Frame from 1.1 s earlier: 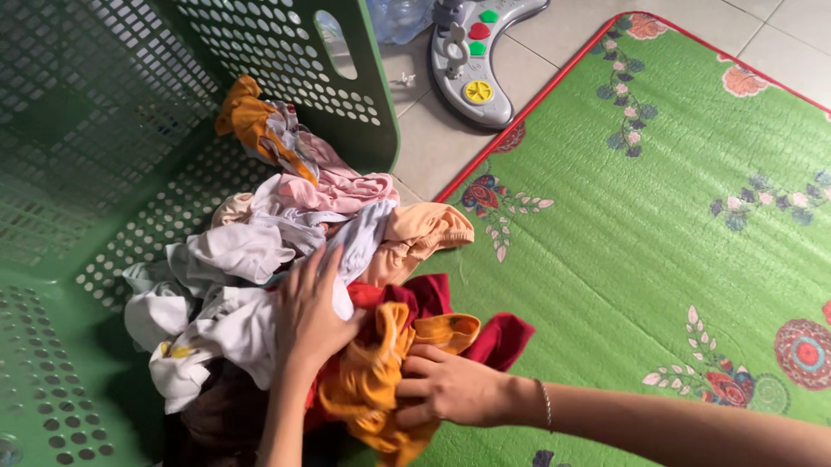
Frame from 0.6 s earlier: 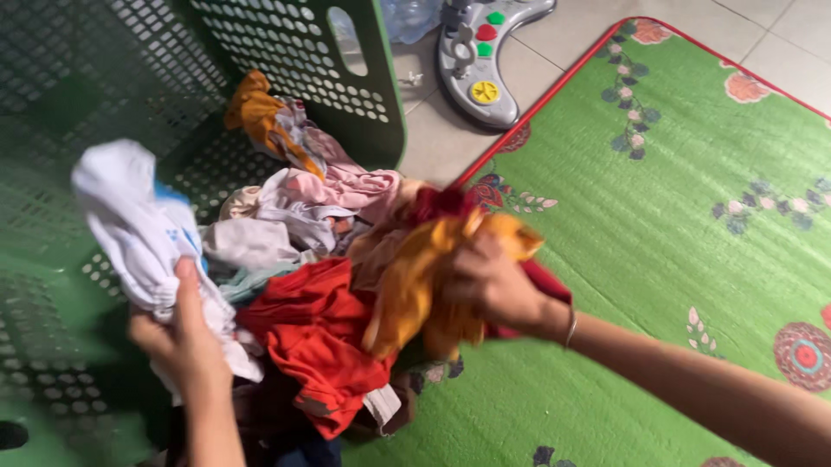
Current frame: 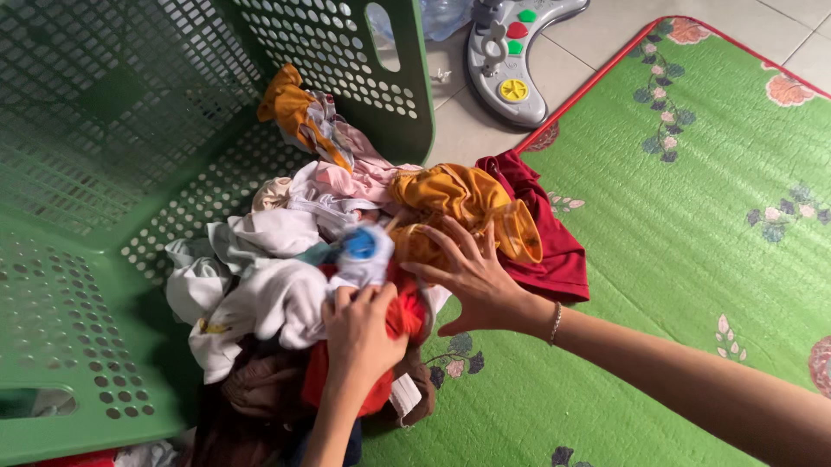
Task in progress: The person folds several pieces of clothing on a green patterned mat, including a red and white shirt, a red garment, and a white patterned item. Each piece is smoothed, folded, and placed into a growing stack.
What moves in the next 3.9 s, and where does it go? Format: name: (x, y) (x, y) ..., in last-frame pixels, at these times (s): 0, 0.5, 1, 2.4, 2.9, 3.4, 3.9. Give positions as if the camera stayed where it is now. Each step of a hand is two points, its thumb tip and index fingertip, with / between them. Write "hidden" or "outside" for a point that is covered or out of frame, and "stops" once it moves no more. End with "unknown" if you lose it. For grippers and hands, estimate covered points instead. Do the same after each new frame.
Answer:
white patterned baby shirt: (260, 311) (260, 311) (311, 249) (461, 363) (714, 323) outside outside
bright red garment: (377, 344) (443, 209) (391, 179) (405, 175) stops
white garment with blue print: (361, 257) (405, 216) (452, 172) stops
bunch of brown and navy clothes: (286, 402) (286, 402) (300, 330) (264, 295) (264, 295) hidden hidden
left hand: (406, 337)/(391, 291) (405, 339)/(369, 262) (263, 286)/(249, 261) (485, 296)/(484, 290) (795, 288)/(744, 256) outside outside/(799, 387)
right hand: (446, 340)/(401, 261) (465, 206)/(499, 164) (421, 230)/(441, 168) (478, 312)/(467, 279) (771, 263)/(739, 255) outside outside

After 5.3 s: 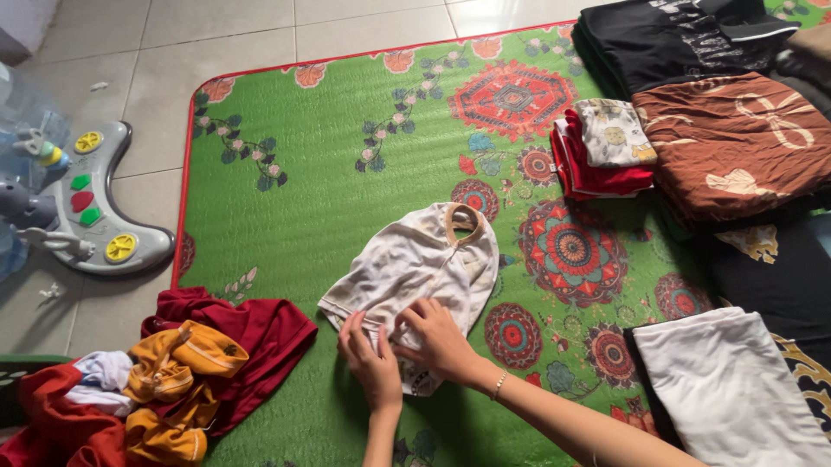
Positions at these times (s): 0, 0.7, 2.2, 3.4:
white patterned baby shirt: (418, 283) (427, 310) (383, 327) (428, 311)
left hand: (382, 326)/(364, 313) (376, 312)/(396, 306) (341, 313)/(384, 285) (373, 324)/(357, 307)
right hand: (399, 350)/(402, 327) (468, 310)/(452, 291) (419, 330)/(402, 320) (484, 255)/(489, 225)

